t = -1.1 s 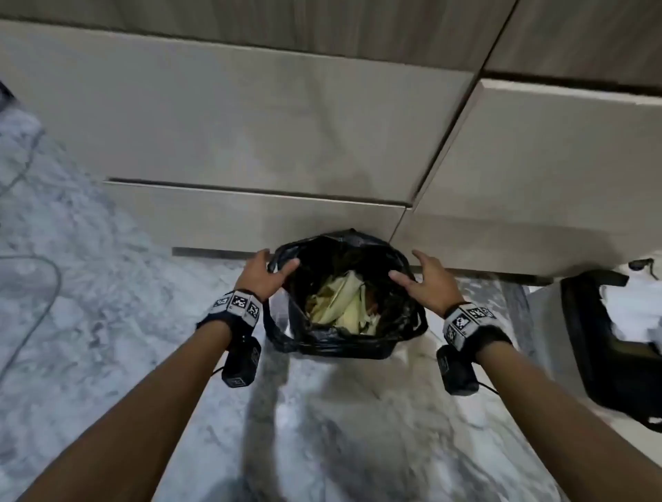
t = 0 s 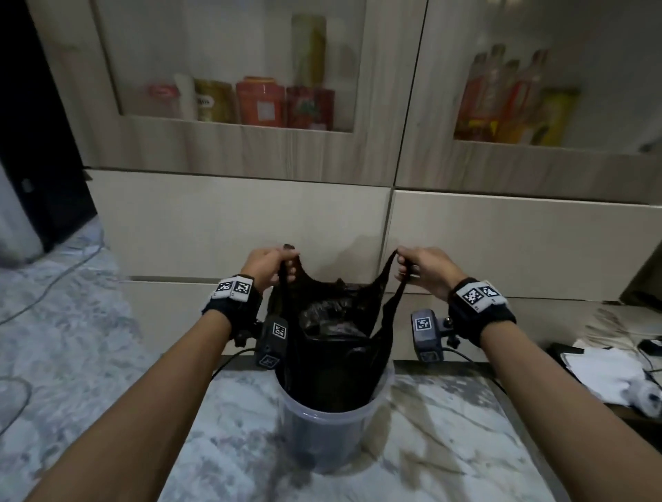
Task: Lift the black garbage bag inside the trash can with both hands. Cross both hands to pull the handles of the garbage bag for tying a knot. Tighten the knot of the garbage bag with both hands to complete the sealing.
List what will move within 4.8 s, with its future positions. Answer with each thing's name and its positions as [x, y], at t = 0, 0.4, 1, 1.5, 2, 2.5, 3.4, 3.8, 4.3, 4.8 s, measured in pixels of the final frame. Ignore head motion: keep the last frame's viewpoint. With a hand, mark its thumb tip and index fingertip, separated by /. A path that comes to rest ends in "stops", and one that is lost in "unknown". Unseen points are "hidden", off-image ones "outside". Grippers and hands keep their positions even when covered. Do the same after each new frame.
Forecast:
black garbage bag: [333, 347] [332, 338] [332, 348] [326, 356] [327, 363] [329, 360] [330, 359] [331, 360] [330, 364] [329, 372]
left hand: [298, 255]/[298, 259] [284, 210]/[294, 208] [343, 253]/[349, 247] [287, 262]/[298, 261] [257, 283]/[271, 277] [310, 263]/[315, 269] [330, 266]/[343, 258] [340, 274]/[339, 268] [320, 277]/[317, 278] [282, 310]/[278, 313]
right hand: [398, 250]/[399, 257] [409, 224]/[403, 225] [342, 236]/[336, 257] [395, 262]/[394, 255] [411, 285]/[398, 278] [378, 265]/[383, 270] [337, 286]/[335, 273] [335, 293]/[331, 268] [371, 278]/[374, 282] [403, 318]/[404, 318]

